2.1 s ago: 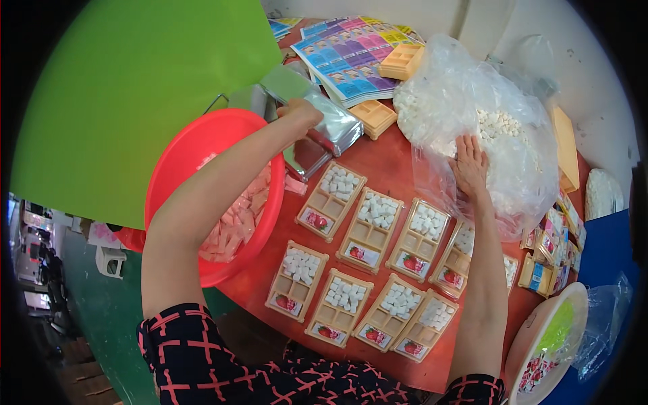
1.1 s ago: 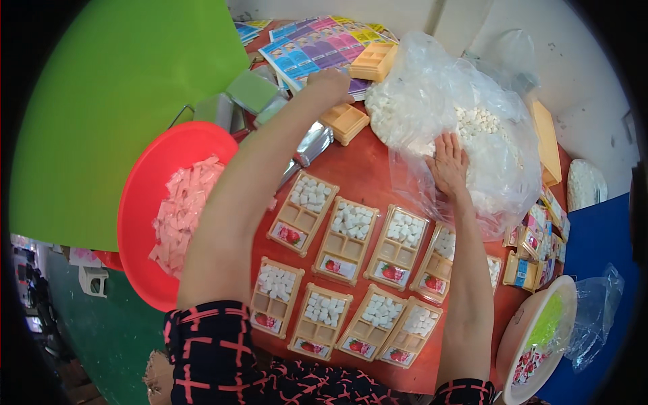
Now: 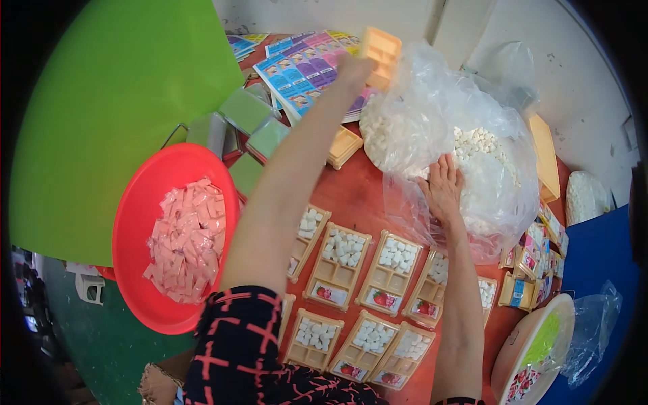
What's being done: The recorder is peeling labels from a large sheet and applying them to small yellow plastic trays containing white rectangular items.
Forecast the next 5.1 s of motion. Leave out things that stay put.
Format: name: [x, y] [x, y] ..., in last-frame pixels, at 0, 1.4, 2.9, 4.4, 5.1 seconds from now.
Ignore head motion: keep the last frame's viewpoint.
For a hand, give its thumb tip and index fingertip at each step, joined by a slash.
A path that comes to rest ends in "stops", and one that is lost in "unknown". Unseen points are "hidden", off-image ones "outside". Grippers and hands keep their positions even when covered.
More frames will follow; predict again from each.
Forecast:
large colorful label sheet: [304, 69] [338, 30] outside outside outside
stack of empty yellow trays: [380, 57] [300, 107] [345, 116] stops
left hand: [376, 60]/[368, 60] [297, 81]/[275, 84] outside/[498, 404] outside outside
right hand: [419, 180]/[432, 157] [393, 47]/[388, 41] outside outside outside

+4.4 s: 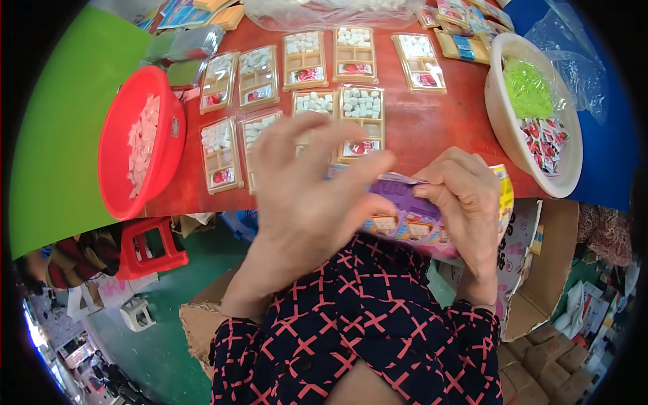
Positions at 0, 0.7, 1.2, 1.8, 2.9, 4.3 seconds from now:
large colorful label sheet: [405, 213] [413, 206] [399, 200] [403, 199] [358, 198] [354, 213]
left hand: [372, 181]/[358, 172] [404, 173]/[398, 166] [385, 180]/[373, 177] [404, 183]/[400, 178] [402, 179]/[404, 172] [416, 168]/[422, 169]
right hand: [416, 192]/[421, 175] [432, 191]/[441, 175] [445, 189]/[452, 177] [445, 191]/[456, 157] [436, 175]/[439, 171] [423, 172]/[429, 141]

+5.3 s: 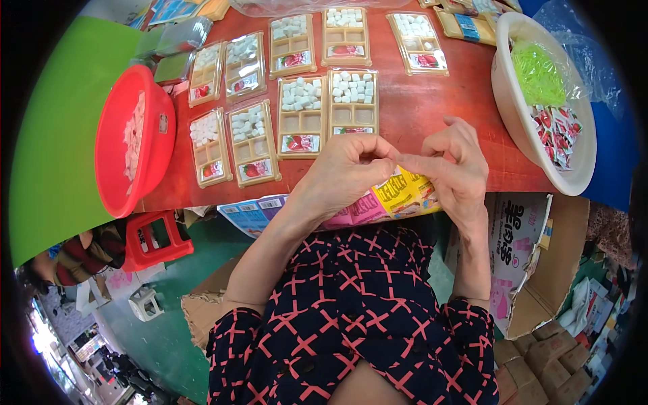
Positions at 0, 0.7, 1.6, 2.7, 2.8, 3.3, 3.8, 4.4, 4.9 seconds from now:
large colorful label sheet: [339, 208] [333, 209] [154, 32] [172, 18] stops
yellow tray of white pieces: [352, 104] [352, 104] [352, 104] [377, 135] [397, 149] [399, 141] [399, 141] [399, 141] [407, 184]
yellow label strip: [425, 192] [424, 201] [565, 254] [467, 209] [462, 204] [427, 189] [403, 175] [399, 155] [404, 203]
left hand: [395, 166]/[399, 167] [400, 169]/[406, 168] [78, 52]/[84, 50] [362, 139]/[379, 99] [382, 160]/[401, 116] [363, 192]/[374, 125] [376, 174]/[363, 144] [371, 149]/[353, 119] [378, 199]/[373, 159]
right hand: [416, 170]/[410, 159] [417, 182]/[411, 167] [586, 227]/[592, 210] [522, 176]/[510, 177] [522, 178]/[509, 174] [496, 163]/[483, 160] [448, 174]/[456, 168] [422, 152]/[447, 148] [427, 203]/[446, 202]

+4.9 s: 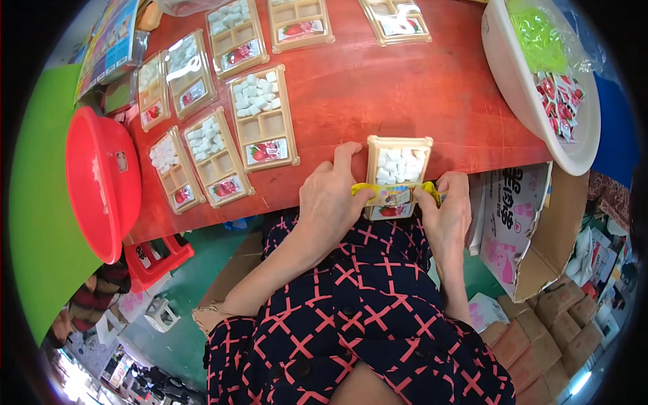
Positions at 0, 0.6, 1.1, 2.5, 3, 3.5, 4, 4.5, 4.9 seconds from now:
large colorful label sheet: [107, 46] [107, 46] [107, 46] [107, 46] [107, 46] [115, 31] [112, 26] [118, 18] [121, 13]
yellow tray of white pieces: [395, 178] [396, 183] [406, 168] [356, 190] outside hidden hidden hidden hidden
left hand: [365, 192]/[353, 149] [364, 187]/[355, 148] [359, 172]/[338, 150] [340, 181]/[339, 165] [192, 134]/[185, 117] [136, 35]/[138, 47] [116, 60]/[118, 71] [106, 58]/[109, 77] [97, 63]/[101, 65]
right hand: [420, 189]/[441, 187] [417, 190]/[435, 199] [429, 182]/[458, 194] [358, 197]/[359, 166] unknown

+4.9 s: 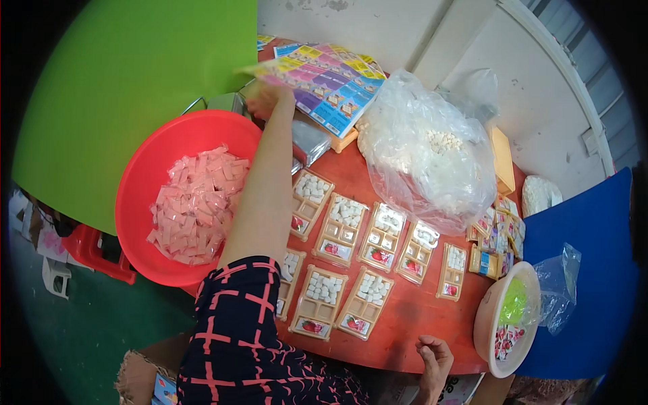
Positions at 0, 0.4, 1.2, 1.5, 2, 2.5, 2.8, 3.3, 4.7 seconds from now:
large colorful label sheet: [319, 83] [397, 36] [320, 127] [309, 134] [308, 141] [315, 155] [314, 154] [313, 167] [309, 85]
left hand: [268, 88]/[264, 93] [355, 33]/[354, 31] [396, 150]/[403, 148] [403, 136]/[399, 134] [405, 139]/[400, 137] [410, 173]/[402, 171] [406, 171]/[404, 167] [413, 170]/[415, 169] [344, 106]/[334, 113]
right hand: [423, 348]/[425, 339] [438, 249]/[450, 226] [417, 154]/[416, 151] [421, 152]/[419, 135] [426, 164]/[432, 152] [428, 170]/[432, 160] [426, 173]/[428, 158] [431, 196]/[429, 183] [361, 103]/[359, 93]

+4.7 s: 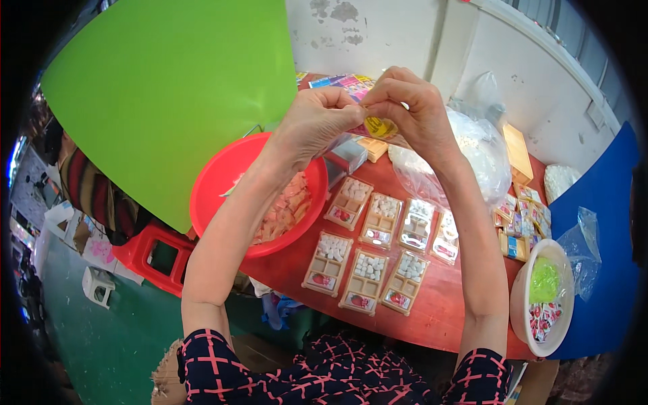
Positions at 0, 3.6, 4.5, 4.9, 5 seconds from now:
large colorful label sheet: [344, 101] [403, 181] [318, 157] [322, 161] [323, 161]
yellow label strip: [380, 126] hidden [383, 185] [393, 191] [394, 193]
left hand: [364, 110]/[360, 116] [283, 323]/[275, 329] [357, 179]/[361, 170] [371, 188]/[378, 188] [373, 187]/[378, 189]
right hand: [373, 108]/[370, 102] [394, 143]/[389, 144] [390, 168]/[391, 165] [391, 170]/[390, 172] [391, 171]/[391, 172]

